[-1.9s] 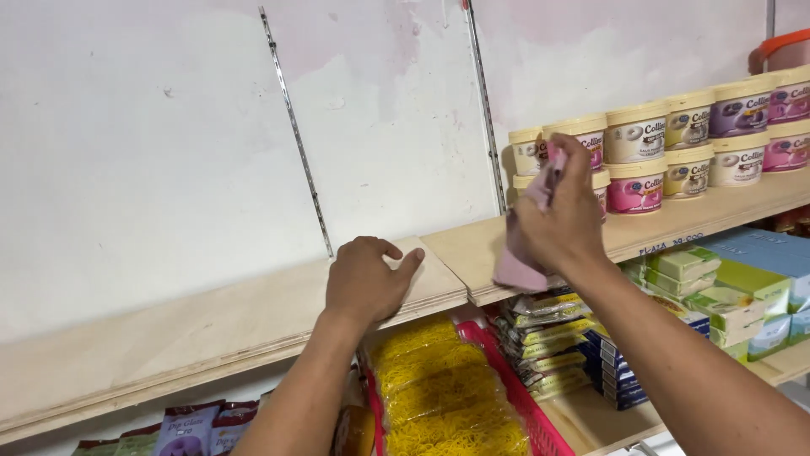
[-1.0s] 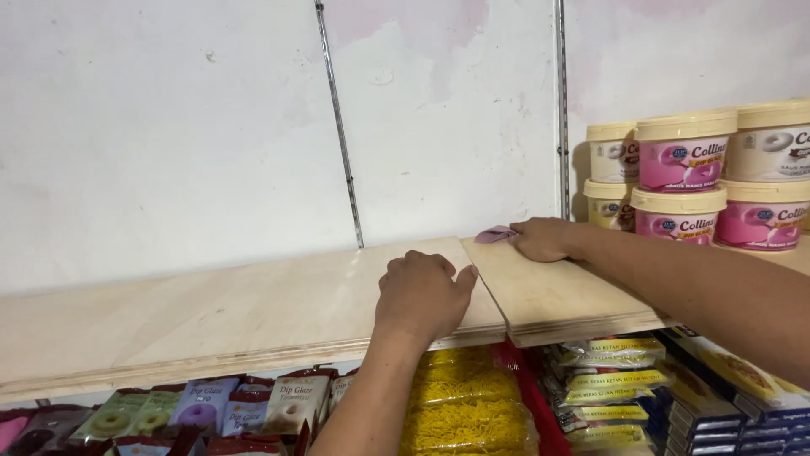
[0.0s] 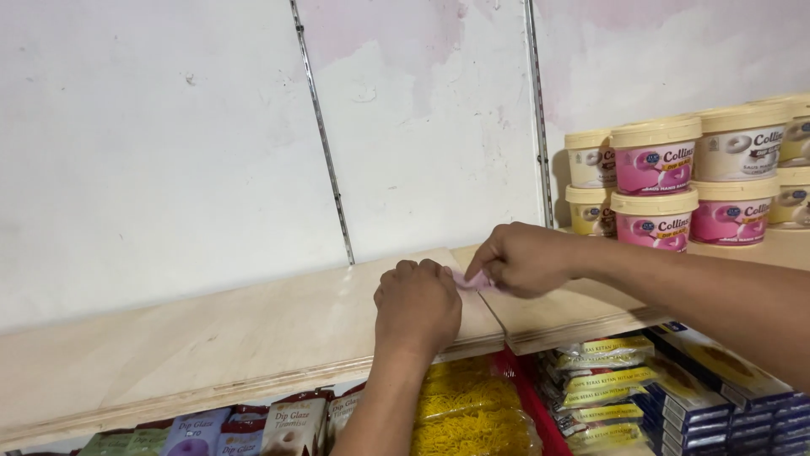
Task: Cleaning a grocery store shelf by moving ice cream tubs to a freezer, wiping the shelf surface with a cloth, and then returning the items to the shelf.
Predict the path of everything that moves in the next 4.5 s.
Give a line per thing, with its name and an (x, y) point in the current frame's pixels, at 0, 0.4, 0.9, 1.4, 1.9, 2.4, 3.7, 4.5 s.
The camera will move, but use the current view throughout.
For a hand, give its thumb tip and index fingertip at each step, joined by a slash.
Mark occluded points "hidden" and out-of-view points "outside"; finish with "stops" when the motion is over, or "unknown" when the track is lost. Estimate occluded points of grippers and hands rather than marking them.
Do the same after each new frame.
pink cleaning cloth: (472, 280) (428, 274) (389, 356) (385, 269) (356, 297) (272, 367) (341, 274) (32, 420)
left hand: (445, 273)/(435, 282) (398, 276)/(392, 264) (282, 320)/(264, 320) (276, 324)/(263, 337) (263, 318)/(263, 309) (245, 299)/(247, 305) (140, 344)/(139, 341) (31, 335)/(37, 313)
right hand: (496, 278)/(475, 283) (414, 262)/(415, 243) (341, 319)/(344, 326) (384, 280)/(396, 271) (324, 252)/(331, 249) (268, 377)/(280, 391) (304, 300)/(316, 290) (8, 406)/(22, 415)

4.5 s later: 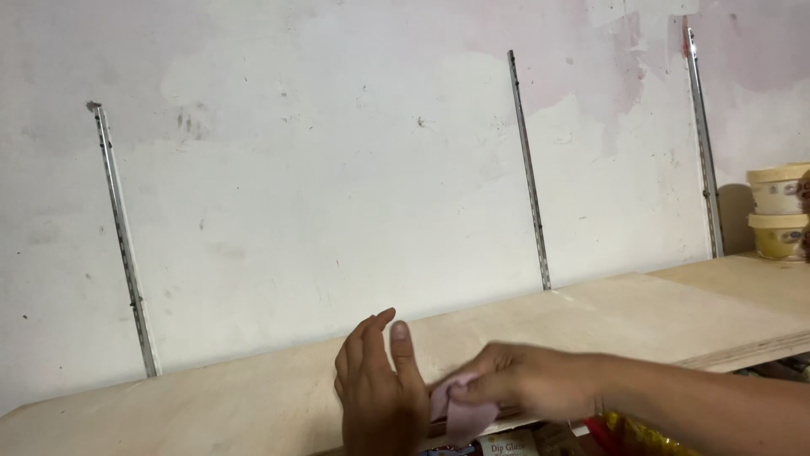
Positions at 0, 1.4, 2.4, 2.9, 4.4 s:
pink cleaning cloth: (463, 408) (253, 421) (390, 325) hidden outside
left hand: (406, 328)/(382, 311) (235, 402)/(222, 383) (398, 337)/(397, 327) (208, 339)/(200, 354) (107, 443)/(139, 413)
right hand: (456, 390)/(421, 410) (463, 358)/(459, 315) (379, 418)/(374, 377) (370, 418)/(370, 380) (361, 430)/(349, 395)

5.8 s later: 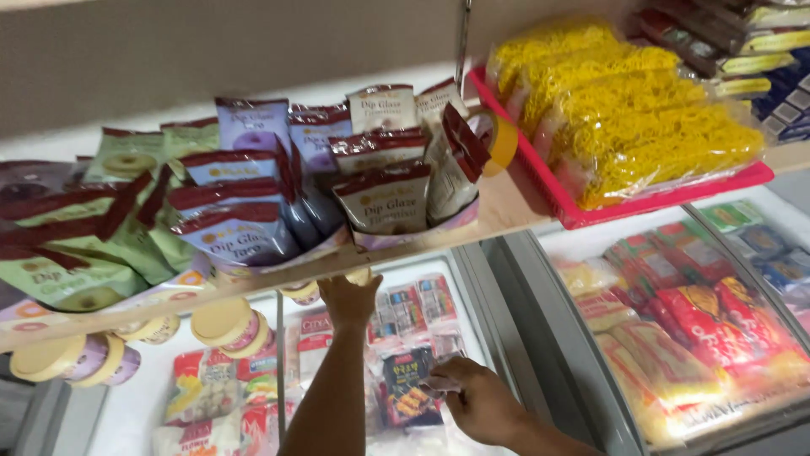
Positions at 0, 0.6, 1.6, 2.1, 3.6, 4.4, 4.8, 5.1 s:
pink cleaning cloth: (439, 383) (460, 376) (516, 426) (519, 358) outside hidden hidden hidden
small yellow-label Collins tub: (354, 276) (415, 333) (493, 360) (487, 364) outside outside outside outside
left hand: (380, 277)/(333, 258) (441, 350)/(383, 322) (522, 395)/(466, 340) (516, 357)/(490, 342) outside outside outside outside
right hand: (451, 390)/(430, 384) (465, 338)/(449, 327) (530, 409)/(512, 410) (532, 351)/(516, 334) outside outside outside outside

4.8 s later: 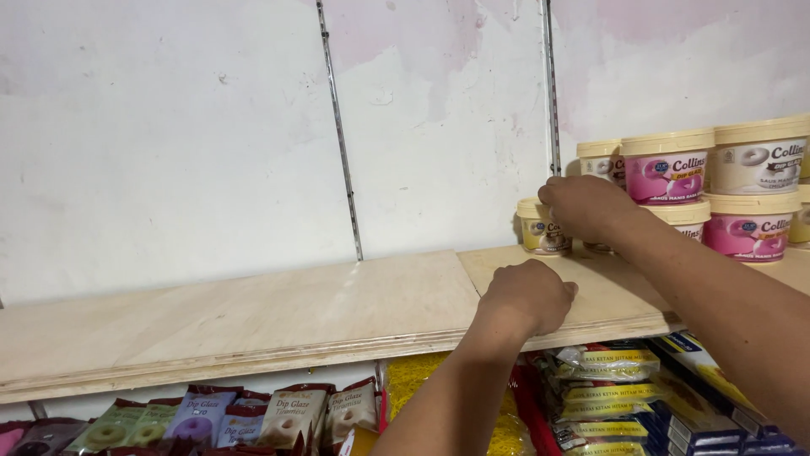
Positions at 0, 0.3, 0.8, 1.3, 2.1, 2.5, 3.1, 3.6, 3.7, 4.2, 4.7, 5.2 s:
pink cleaning cloth: hidden hidden (565, 182) (560, 194) (552, 213) (552, 214) (585, 113) (587, 189) (588, 289) hidden hidden hidden
left hand: (573, 285)/(543, 302) (573, 285)/(544, 303) (575, 288)/(545, 302) (573, 288)/(549, 300) (577, 288)/(548, 304) (578, 287)/(548, 301) (579, 288)/(545, 302) (580, 297)/(568, 291) (579, 403)/(560, 408) outside outside outside
right hand: (557, 213)/(554, 209) (558, 213)/(555, 208) (564, 203)/(551, 167) (555, 216)/(555, 202) (557, 214)/(560, 219) (558, 217)/(559, 220) (573, 118)/(572, 87) (559, 171)/(562, 167) (545, 251)/(554, 255) outside outside outside

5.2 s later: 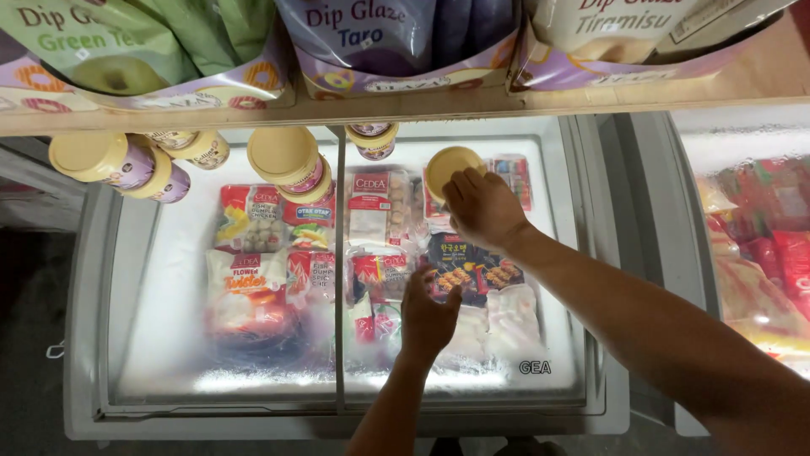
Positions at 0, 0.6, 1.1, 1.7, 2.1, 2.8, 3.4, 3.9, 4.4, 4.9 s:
pink cleaning cloth: hidden (481, 267) (564, 289) (621, 285) (774, 321) outside hidden hidden hidden hidden
small white-label Collins tub: (452, 175) (492, 310) (510, 283) (654, 283) (739, 317) hidden hidden hidden hidden hidden
left hand: (459, 287)/(431, 269) (512, 330)/(491, 277) (528, 312)/(497, 258) (666, 327)/(634, 273) (735, 321)/(719, 304) unknown
right hand: (453, 215)/(452, 193) (498, 281)/(487, 263) (615, 276)/(586, 282) (666, 295)/(646, 270) (760, 338)/(763, 301) outside unknown

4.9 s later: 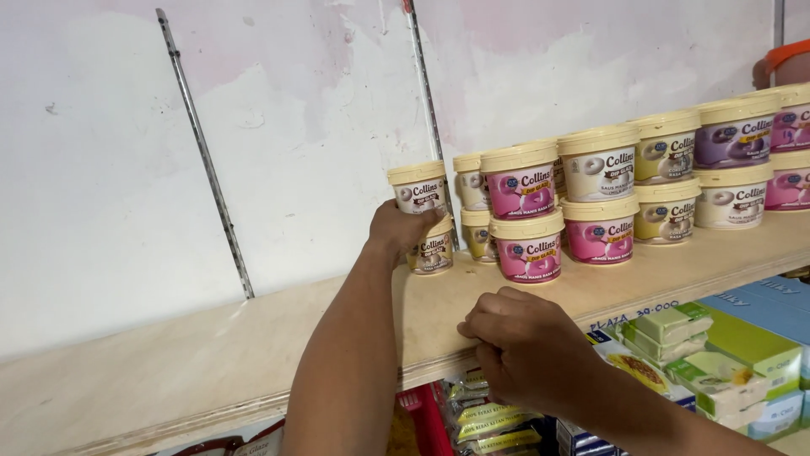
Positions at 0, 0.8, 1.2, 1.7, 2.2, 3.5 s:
pink cleaning cloth: hidden hidden hidden hidden (521, 368) outside
left hand: (442, 215)/(431, 210) (442, 216)/(432, 214) (445, 217)/(432, 215) (457, 226)/(408, 222) (336, 404)/(334, 330) outside
right hand: (485, 345)/(469, 335) (486, 348)/(470, 336) (489, 347)/(470, 337) (495, 337)/(474, 331) (487, 308)/(485, 306) outside

